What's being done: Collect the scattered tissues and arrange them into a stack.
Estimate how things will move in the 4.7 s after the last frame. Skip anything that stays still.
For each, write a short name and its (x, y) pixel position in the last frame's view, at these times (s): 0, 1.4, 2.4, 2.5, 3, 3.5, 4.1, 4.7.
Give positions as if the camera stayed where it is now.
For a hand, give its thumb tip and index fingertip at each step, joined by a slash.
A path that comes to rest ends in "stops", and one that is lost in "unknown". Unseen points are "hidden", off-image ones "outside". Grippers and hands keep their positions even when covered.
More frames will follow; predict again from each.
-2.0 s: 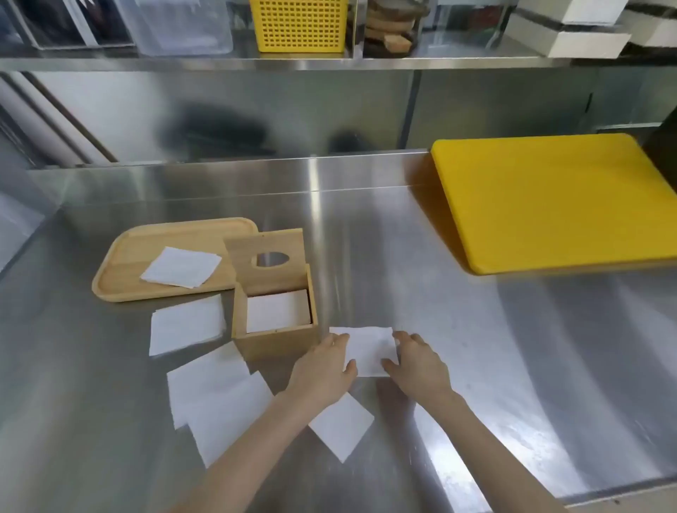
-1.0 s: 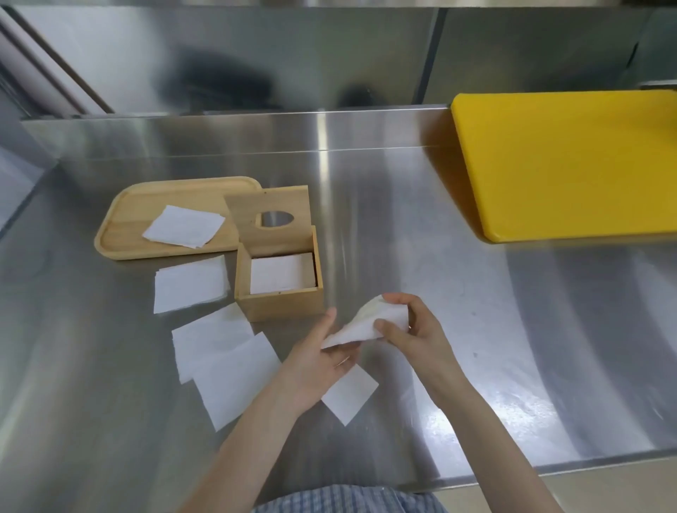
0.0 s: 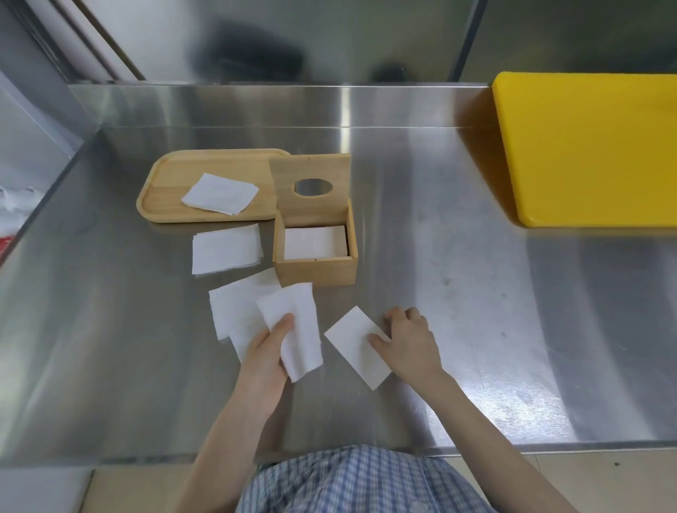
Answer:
white tissue stack: (293, 329) (247, 369) (193, 345) (193, 346) (183, 351) (206, 353) (175, 342) (172, 342)
white tissue: (361, 346) (247, 364) hidden hidden hidden hidden hidden hidden
white tissue: (245, 341) (245, 341) (264, 335) (260, 330) (178, 349) (200, 351) hidden hidden
left hand: (294, 314)/(303, 306) (237, 347)/(259, 340) (186, 335)/(201, 327) (184, 334)/(202, 326) (190, 330)/(211, 329) (178, 316)/(214, 314) (162, 329)/(177, 328) (152, 332)/(175, 326)
right hand: (372, 331)/(388, 318) (252, 350)/(258, 334) (293, 327)/(298, 315) (286, 316)/(288, 311) (202, 314)/(195, 312) (207, 315)/(213, 312) (247, 315)/(251, 306) (243, 312)/(247, 311)

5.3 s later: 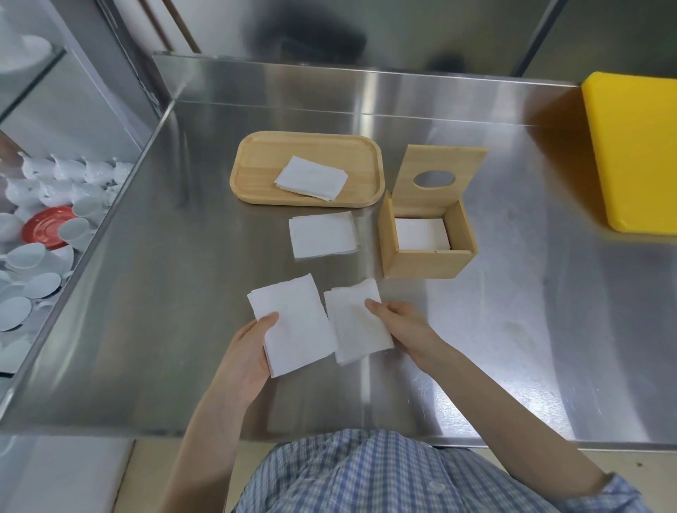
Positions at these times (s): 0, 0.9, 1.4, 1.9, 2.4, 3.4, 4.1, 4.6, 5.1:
white tissue stack: (293, 325) (317, 330) (326, 322) (301, 307) (289, 289) (299, 298) (339, 310) (346, 314) (343, 281)
white tissue: (358, 319) (310, 312) hidden hidden hidden hidden hidden hidden hidden
white tissue: (324, 235) (324, 235) (324, 235) (324, 235) (320, 232) (324, 237) (340, 307) hidden hidden
left hand: (279, 313)/(293, 309) (305, 323)/(318, 313) (298, 293)/(332, 295) (291, 300)/(303, 293) (277, 283)/(290, 277) (289, 284)/(305, 279) (312, 286)/(341, 284) (333, 305)/(349, 299) (328, 279)/(345, 260)
right hand: (365, 303)/(362, 312) (328, 297)/(315, 292) (338, 310)/(341, 309) (331, 271)/(331, 273) (333, 248)/(327, 237) (333, 227)/(327, 222) (354, 299)/(359, 294) (361, 301)/(362, 291) (358, 306)/(352, 303)

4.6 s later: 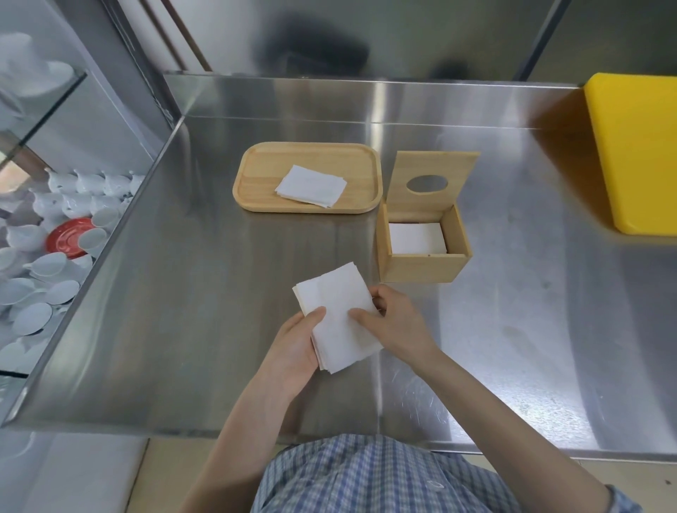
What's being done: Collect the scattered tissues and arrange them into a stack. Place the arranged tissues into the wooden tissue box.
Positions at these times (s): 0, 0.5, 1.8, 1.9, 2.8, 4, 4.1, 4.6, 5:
white tissue stack: (338, 317) (334, 284) (425, 238) (427, 229) (419, 235) stops
left hand: (326, 308)/(342, 302) (319, 282)/(337, 264) (388, 226)/(384, 229) (391, 218)/(388, 223) (392, 224)/(391, 218) (404, 243)/(391, 245) (412, 236)/(399, 242) (347, 183)/(348, 178) (302, 178)/(297, 172)
right hand: (352, 304)/(355, 294) (347, 309)/(342, 305) (459, 227)/(460, 227) (459, 219)/(462, 220) (455, 229)/(441, 228) (439, 241)/(435, 243) (435, 236)/(429, 234) (391, 201)/(382, 199) (337, 184)/(343, 184)

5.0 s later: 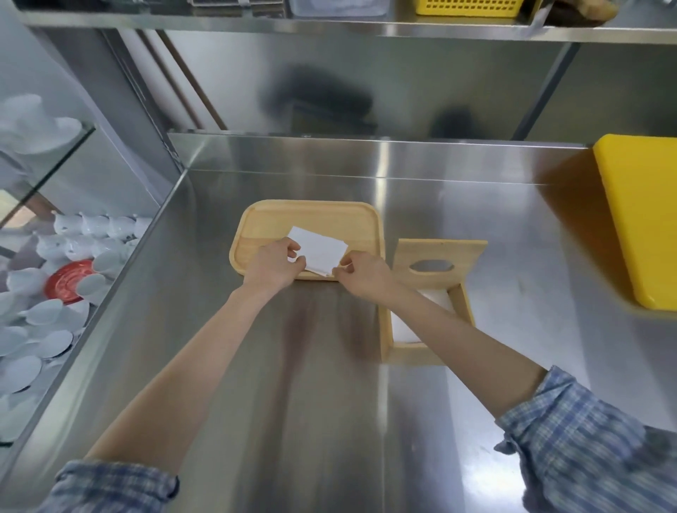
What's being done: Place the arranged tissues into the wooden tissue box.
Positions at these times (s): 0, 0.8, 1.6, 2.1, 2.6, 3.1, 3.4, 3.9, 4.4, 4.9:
small white tissue stack: (315, 252) (313, 253) (308, 242) (337, 302) (423, 330) (435, 319) (432, 318) (437, 321) (431, 318) (455, 342)
left hand: (300, 253)/(295, 243) (301, 242)/(279, 241) (305, 231)/(304, 220) (330, 290)/(328, 267) (385, 311)/(388, 308) (396, 299)/(397, 292) (396, 298)/(398, 291) (408, 307)/(403, 299) (417, 320)/(401, 319) (408, 284)/(405, 260)
right hand: (335, 263)/(343, 258) (324, 261)/(344, 249) (318, 261)/(331, 247) (366, 293)/(358, 287) (457, 308)/(456, 304) (459, 301)/(461, 298) (455, 301)/(456, 301) (453, 308)/(448, 293) (453, 331)/(441, 324) (482, 272)/(473, 251)

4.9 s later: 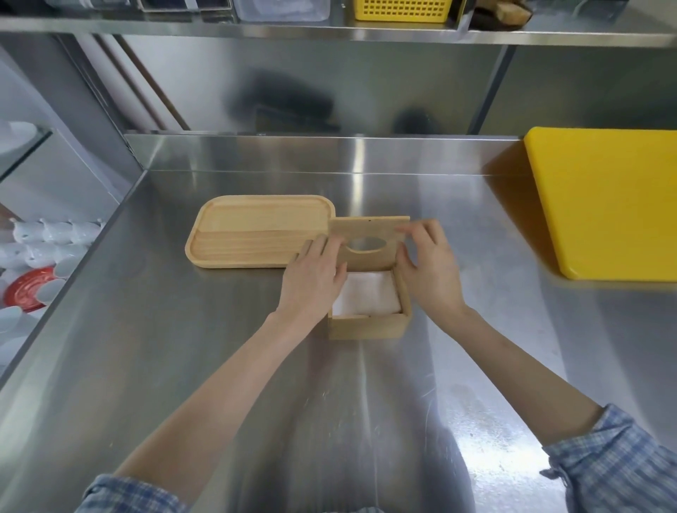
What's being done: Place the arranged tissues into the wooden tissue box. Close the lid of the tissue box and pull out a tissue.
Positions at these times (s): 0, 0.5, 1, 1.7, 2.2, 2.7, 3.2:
wooden tissue box lid with oval hole: (366, 244) (367, 242) (368, 273) (366, 284) stops
left hand: (341, 258)/(339, 237) (337, 234)/(333, 208) (336, 295)/(335, 293) (336, 317)/(341, 309) (340, 283)/(320, 275) (341, 285)/(333, 278) (341, 285)/(331, 279)
right hand: (404, 243)/(397, 226) (405, 230)/(397, 209) (406, 293)/(395, 288) (401, 319)/(392, 311) (371, 282)/(366, 274) (359, 284)/(361, 286) (364, 274)/(358, 275)

